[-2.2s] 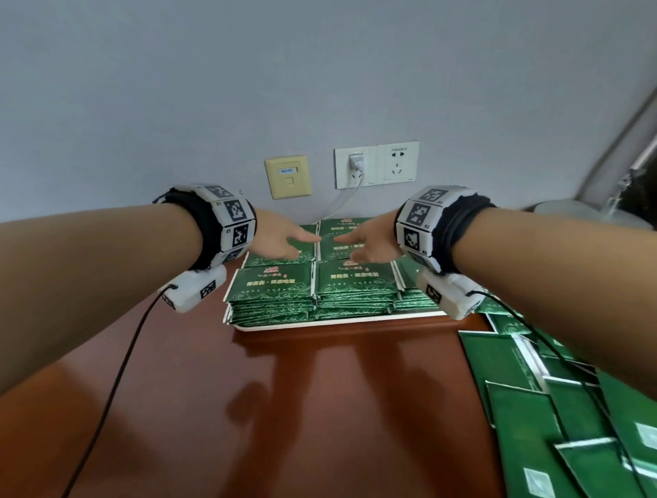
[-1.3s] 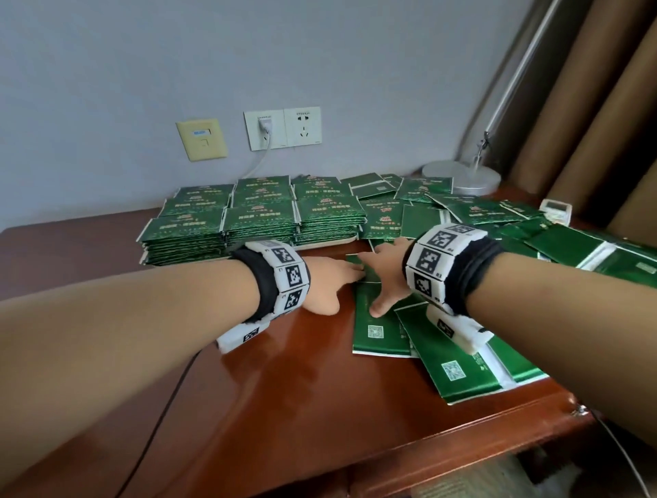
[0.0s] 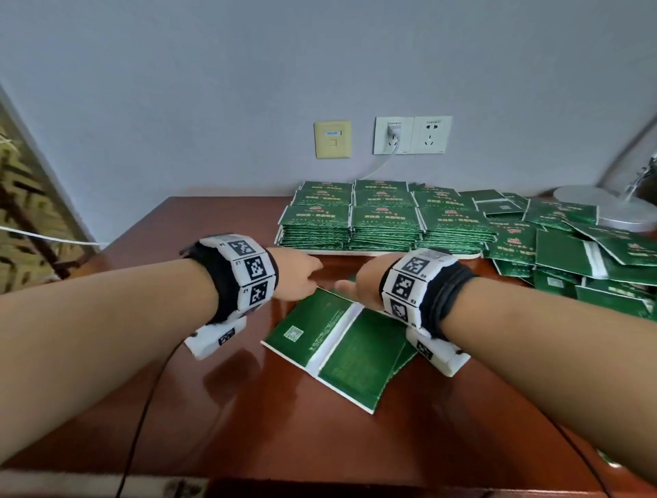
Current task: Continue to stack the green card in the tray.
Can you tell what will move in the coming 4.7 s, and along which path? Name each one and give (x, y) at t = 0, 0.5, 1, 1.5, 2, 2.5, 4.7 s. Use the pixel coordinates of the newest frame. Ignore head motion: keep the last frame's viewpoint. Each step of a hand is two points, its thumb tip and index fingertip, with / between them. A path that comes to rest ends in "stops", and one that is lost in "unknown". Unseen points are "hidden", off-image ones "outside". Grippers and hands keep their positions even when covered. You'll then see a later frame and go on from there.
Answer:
green card: (337, 342) (310, 346) (304, 302) (317, 295) (309, 297) (310, 262) (327, 183)
green card: (402, 352) (389, 333) (386, 303) (382, 296) (374, 294) (380, 261) (376, 185)
left hand: (319, 284)/(323, 260) (318, 333)/(303, 285) (311, 272)/(322, 257) (324, 323)/(322, 276) (324, 325)/(315, 271) (307, 291)/(314, 238) (319, 184)/(341, 190)
right hand: (338, 284)/(365, 288) (360, 325)/(349, 279) (386, 279)/(396, 270) (374, 316)/(398, 286) (367, 321)/(376, 264) (376, 299)/(378, 240) (372, 177)/(367, 173)

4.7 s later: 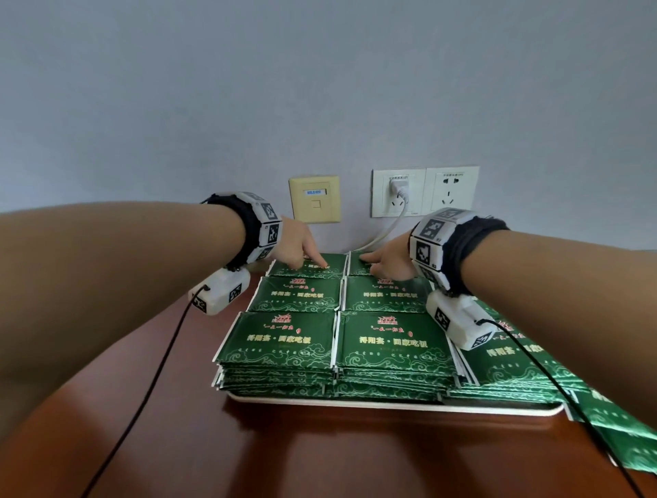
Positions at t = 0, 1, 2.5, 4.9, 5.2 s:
left hand: (296, 265)/(328, 271) (501, 346)/(554, 355) outside outside/(316, 465) outside/(332, 448)
right hand: (372, 257)/(364, 247) (649, 383)/(568, 335) outside outside outside

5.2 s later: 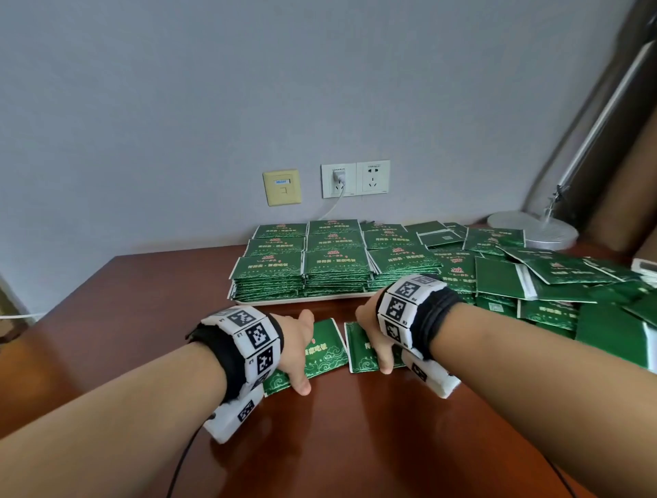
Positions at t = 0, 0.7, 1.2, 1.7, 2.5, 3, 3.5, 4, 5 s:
green card: (309, 355) (366, 270) (394, 230) (391, 239) stops
green card: (372, 346) (416, 224) (407, 195) (387, 213) (385, 226) stops
green card: hidden (528, 389) (528, 389) (528, 389) (528, 389) (528, 389) (528, 389) (535, 384) (340, 368)
green card: hidden (606, 365) (606, 365) (606, 365) (606, 365) (606, 365) (606, 365) (584, 357) (417, 354)
left hand: (308, 391)/(305, 312) (365, 299)/(365, 247) (396, 249)/(394, 210) (391, 238)/(391, 224) (386, 242)/(393, 232) (385, 234)/(390, 224) (421, 272)/(430, 262) (533, 411)/(549, 382) (340, 348)/(295, 336)
right hand: (382, 377)/(371, 334) (416, 256)/(419, 209) (416, 210)/(415, 190) (388, 224)/(395, 213) (379, 229)/(370, 215) (389, 221)/(378, 209) (443, 251)/(431, 229) (555, 350)/(511, 326) (365, 321)/(366, 314)

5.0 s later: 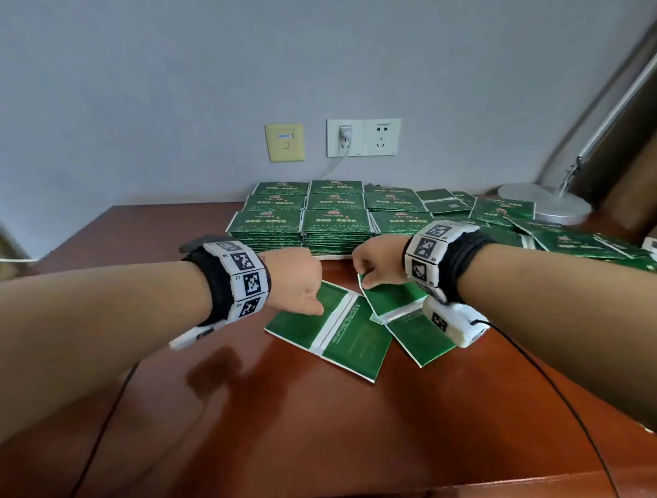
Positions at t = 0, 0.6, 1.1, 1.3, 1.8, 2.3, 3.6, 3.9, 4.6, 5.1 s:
green card: (333, 328) (329, 329) (311, 303) (298, 294) (299, 294) (313, 289) (398, 200) (396, 206) (392, 205) (391, 201)
green card: (409, 316) (419, 315) (394, 285) (396, 298) (391, 302) (392, 299) (397, 172) (387, 179) (394, 191) (389, 187)
left hand: (332, 305)/(287, 290) (323, 314)/(283, 295) (298, 278)/(304, 268) (311, 282)/(314, 266) (314, 313)/(283, 267) (314, 312)/(299, 271) (404, 214)/(394, 178) (402, 217)/(395, 186) (386, 208)/(389, 191) (391, 189)/(385, 178)
right hand: (360, 281)/(361, 275) (392, 290)/(363, 260) (387, 260)/(379, 251) (377, 297)/(378, 269) (385, 323)/(379, 281) (386, 322)/(383, 287) (398, 178)/(394, 163) (394, 185)/(389, 180) (383, 190)/(375, 177) (399, 178)/(394, 165)

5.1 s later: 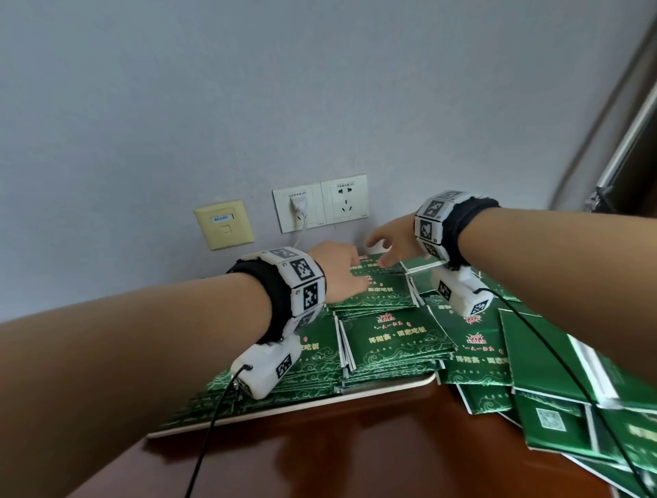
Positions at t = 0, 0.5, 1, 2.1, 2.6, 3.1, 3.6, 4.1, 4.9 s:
green card: hidden hidden hidden outside outside outside (282, 490) outside outside
green card: hidden hidden (602, 393) outside outside outside outside outside outside
left hand: (367, 281)/(358, 262) (375, 410)/(387, 415) outside/(518, 473) outside outside outside/(255, 462) outside/(252, 443) (152, 489)/(177, 484) outside/(221, 464)
right hand: (377, 256)/(368, 235) (437, 336)/(421, 281) outside/(572, 413) outside outside/(300, 466) outside/(386, 493) outside (374, 457)/(376, 464) outside/(343, 446)

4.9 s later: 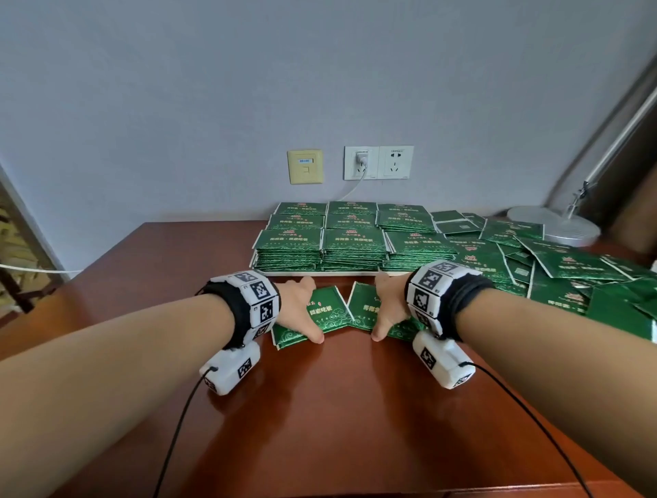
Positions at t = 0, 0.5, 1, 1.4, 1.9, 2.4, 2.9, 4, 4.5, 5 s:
green card: (311, 315) (303, 227) (302, 194) (304, 205) stops
green card: (380, 311) (366, 233) (350, 191) (350, 204) stops
green card: hidden hidden hidden hidden hidden (476, 256) (476, 256) (480, 271) (446, 299) (383, 318)
green card: hidden hidden hidden hidden hidden (478, 286) (478, 286) hidden (445, 333) (389, 352)
green card: hidden hidden hidden hidden hidden hidden hidden hidden (516, 377) (505, 385)
left hand: (323, 344)/(311, 288) (303, 252)/(308, 204) (300, 213)/(305, 178) (303, 218)/(310, 196) (305, 201)/(314, 182) (408, 222)/(415, 209) (477, 319)/(476, 293) (460, 333)/(458, 314) (422, 362)/(432, 330) (337, 385)/(347, 353)
right hand: (375, 338)/(384, 286) (364, 268)/(365, 220) (352, 212)/(349, 182) (351, 214)/(343, 192) (364, 205)/(350, 189) (438, 224)/(422, 200) (493, 300)/(498, 275) (471, 306)/(474, 305) (449, 333)/(454, 312) (379, 342)/(372, 332)

